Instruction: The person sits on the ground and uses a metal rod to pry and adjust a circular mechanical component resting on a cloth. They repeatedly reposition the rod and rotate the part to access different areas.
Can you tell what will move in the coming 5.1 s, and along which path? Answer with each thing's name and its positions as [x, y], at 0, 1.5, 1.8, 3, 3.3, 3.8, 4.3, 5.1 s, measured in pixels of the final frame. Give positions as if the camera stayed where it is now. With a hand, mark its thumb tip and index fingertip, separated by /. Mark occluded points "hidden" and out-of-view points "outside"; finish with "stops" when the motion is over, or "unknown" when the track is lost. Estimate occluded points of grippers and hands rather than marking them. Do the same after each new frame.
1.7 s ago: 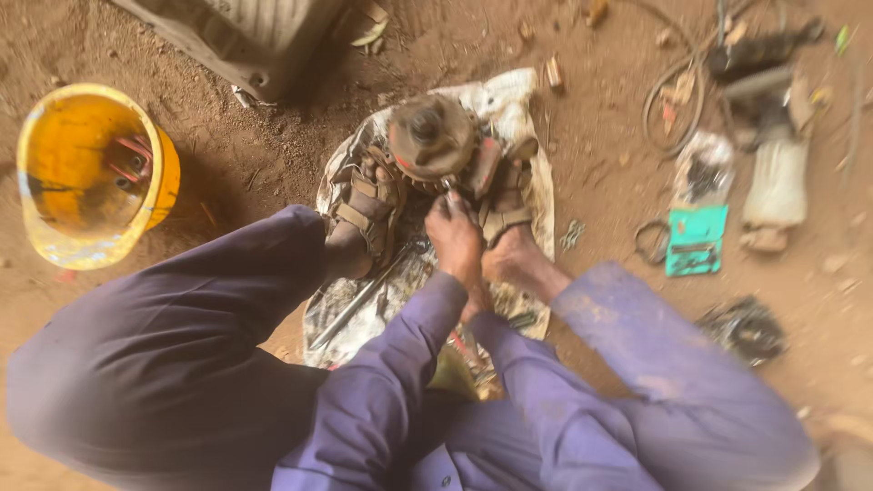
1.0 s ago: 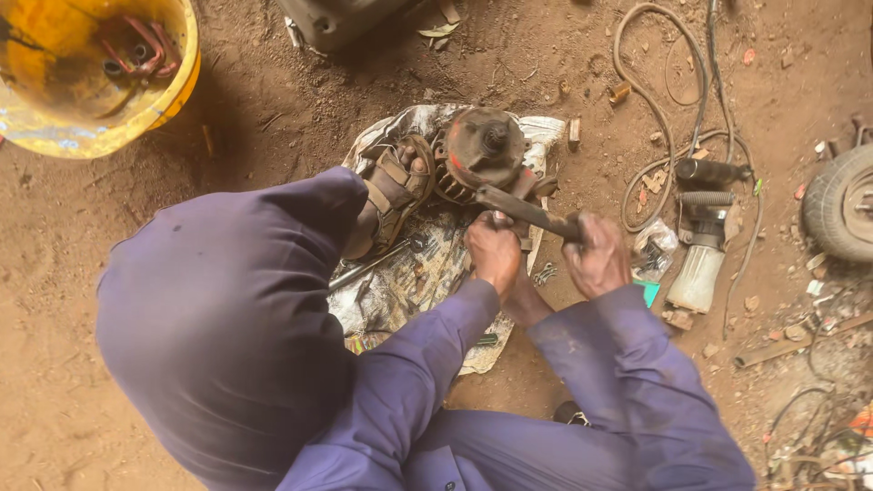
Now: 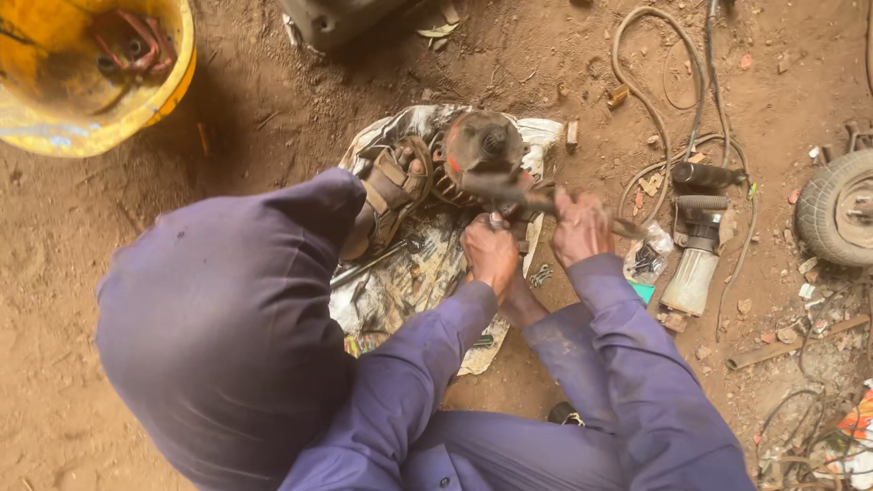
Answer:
round metal motor housing with shaft: [482, 154] [502, 153] [492, 153] [505, 146] [492, 145] [470, 141] [453, 134] [492, 148]
long dark metal bar: [543, 203] [503, 262] [508, 266] [584, 153] [565, 216] [532, 240] stops
thin silver wrench: [495, 220] hidden [552, 182] [552, 182] [552, 182] [574, 191] [553, 183] hidden
left hand: [497, 221]/[504, 227] [513, 136]/[496, 103] [498, 124]/[504, 119] [503, 151]/[513, 121] [493, 164]/[476, 159] [463, 191]/[447, 183] [458, 191]/[432, 184] [465, 169]/[472, 167]
right hand: [573, 211]/[563, 201] [519, 306]/[531, 293] [526, 308]/[538, 298] [617, 138]/[614, 139] [578, 228]/[580, 225] [507, 160]/[500, 167] [484, 137]/[483, 144] [487, 201]/[485, 203]

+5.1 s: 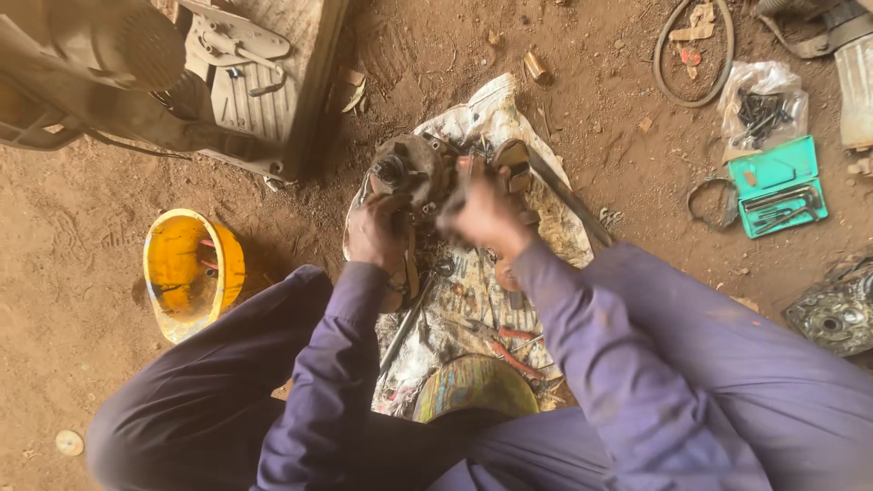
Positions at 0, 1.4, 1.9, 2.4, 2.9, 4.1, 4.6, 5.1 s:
thin silver wrench: hidden hidden hidden hidden hidden [418, 179] [414, 175] [433, 166]
left hand: [405, 201]/[415, 193] [409, 218]/[420, 209] [413, 208]/[415, 207] [415, 204]/[402, 208] [413, 209]/[407, 207] [422, 181]/[416, 155] [432, 208]/[420, 201] [426, 208]/[412, 204]
right hand: [442, 213]/[441, 216] [393, 223]/[382, 212] [408, 253]/[405, 257] [408, 254]/[405, 261] [433, 255]/[428, 254] [439, 151]/[437, 158] [414, 128]/[421, 125] [417, 145]/[428, 148]

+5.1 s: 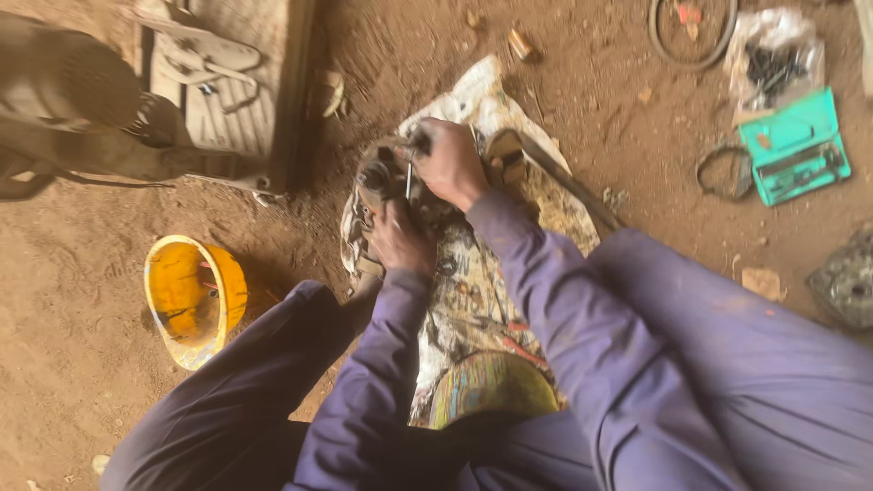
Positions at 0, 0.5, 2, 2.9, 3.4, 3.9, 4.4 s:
thin silver wrench: [409, 179] [356, 203] [396, 215] [396, 210] [402, 215] [419, 209] [385, 214]
left hand: [419, 210]/[404, 207] [368, 226]/[376, 213] [382, 226]/[370, 222] [387, 243]/[381, 209] [391, 232]/[383, 221] [394, 224]/[396, 215] [380, 240]/[372, 212]
right hand: [399, 147]/[412, 149] [476, 163]/[477, 169] [397, 221]/[402, 208] [396, 213]/[394, 203] [403, 225]/[398, 217] [416, 222]/[415, 205] [402, 217]/[399, 209]

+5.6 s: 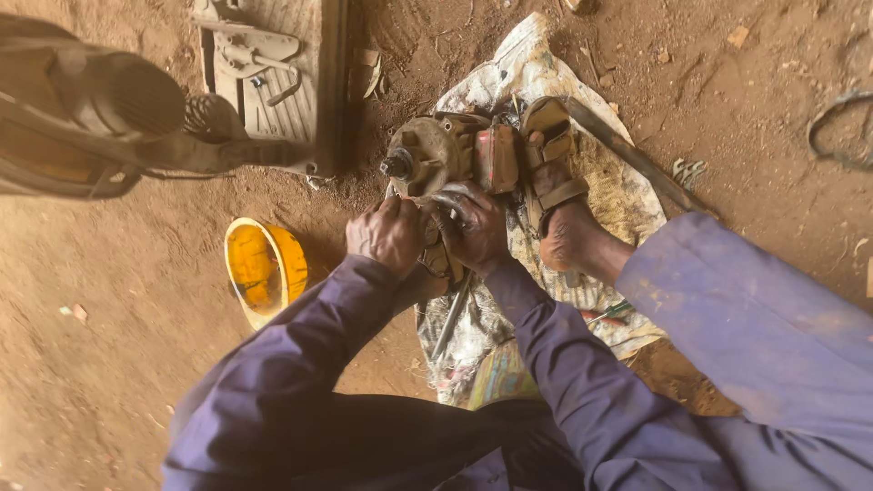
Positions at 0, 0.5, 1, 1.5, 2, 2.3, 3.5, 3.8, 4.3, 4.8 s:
thin silver wrench: [420, 199] [434, 200] [443, 205] [428, 201] [424, 199] [431, 197] hidden hidden hidden hidden
left hand: [427, 211]/[409, 221] [418, 229]/[424, 218] [418, 231]/[412, 203] [427, 232]/[420, 226] [416, 218]/[411, 222] [439, 219]/[419, 216] [426, 180]/[428, 177] [437, 191]/[434, 172] [421, 171]/[423, 164] [441, 323]/[445, 314]
right hand: [436, 205]/[435, 196] [448, 183]/[440, 187] [444, 199]/[448, 205] [437, 200]/[442, 197] [437, 203]/[437, 197] [441, 195]/[441, 195] [466, 172]/[464, 170] [480, 177]/[477, 171] [457, 172]/[453, 160] [467, 178]/[476, 172]

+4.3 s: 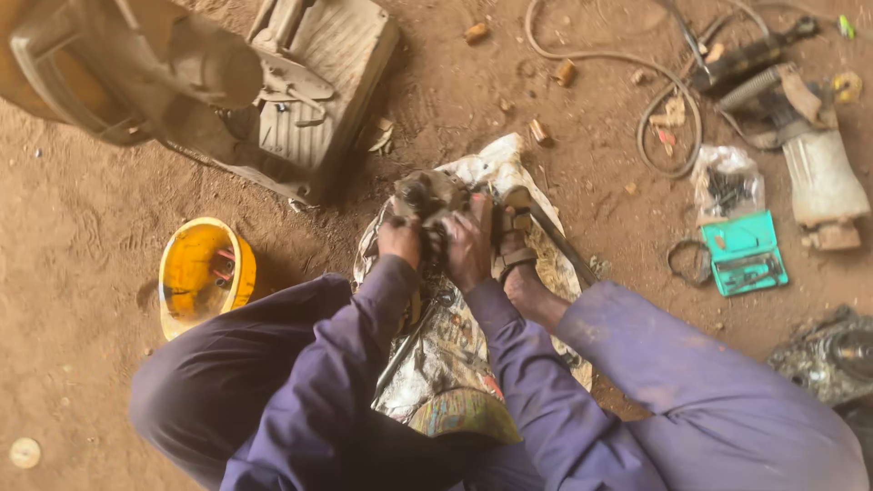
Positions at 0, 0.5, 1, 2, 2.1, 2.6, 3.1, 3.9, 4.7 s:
left hand: [417, 215]/[415, 213] [430, 330]/[429, 327] [437, 266]/[442, 241] [411, 234]/[404, 227] [406, 240]/[401, 232] [394, 245]/[409, 229] [416, 247]/[435, 232] [388, 249]/[399, 234] [355, 216]/[363, 202]
right hand: [448, 223]/[446, 214] [453, 230]/[462, 227] [448, 229]/[455, 229] [479, 220]/[477, 216] [473, 220]/[472, 218] [467, 219]/[468, 219] [461, 228]/[465, 223] [445, 236]/[455, 232] [456, 229]/[459, 218]

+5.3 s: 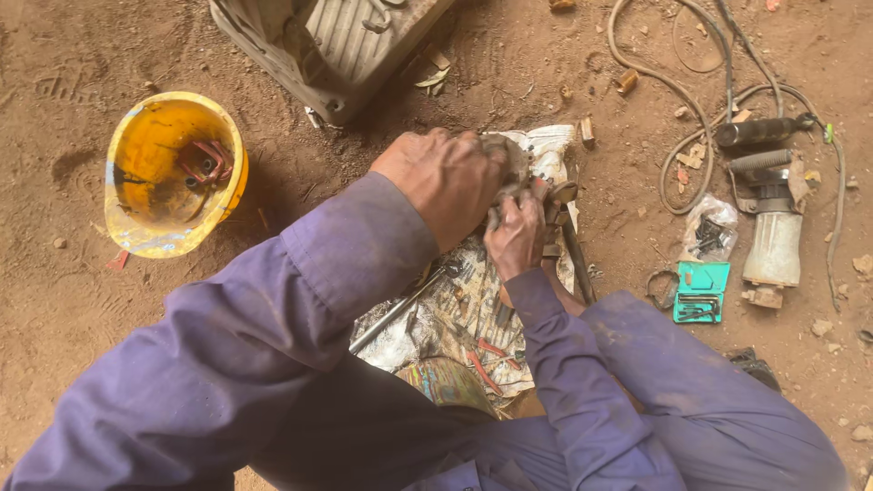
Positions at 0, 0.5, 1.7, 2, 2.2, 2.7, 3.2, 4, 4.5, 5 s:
round metal motor housing with shaft: [505, 161] [505, 161] [489, 207] stops
left hand: [474, 178]/[474, 168] [483, 180]/[495, 150] [439, 194]/[418, 191] [395, 173]/[391, 172] [349, 184]/[341, 184] [389, 170]/[387, 167] [404, 132]/[405, 140] [434, 239]/[446, 237] [429, 246]/[433, 238] [424, 227]/[426, 224]
right hand: [500, 213]/[503, 203] [542, 211]/[578, 186] [534, 196]/[538, 181] [483, 222]/[502, 190] [492, 219]/[503, 194] [501, 235]/[513, 202] [546, 223]/[556, 206] [458, 262]/[454, 250] [431, 275]/[425, 269] [437, 282]/[439, 269]

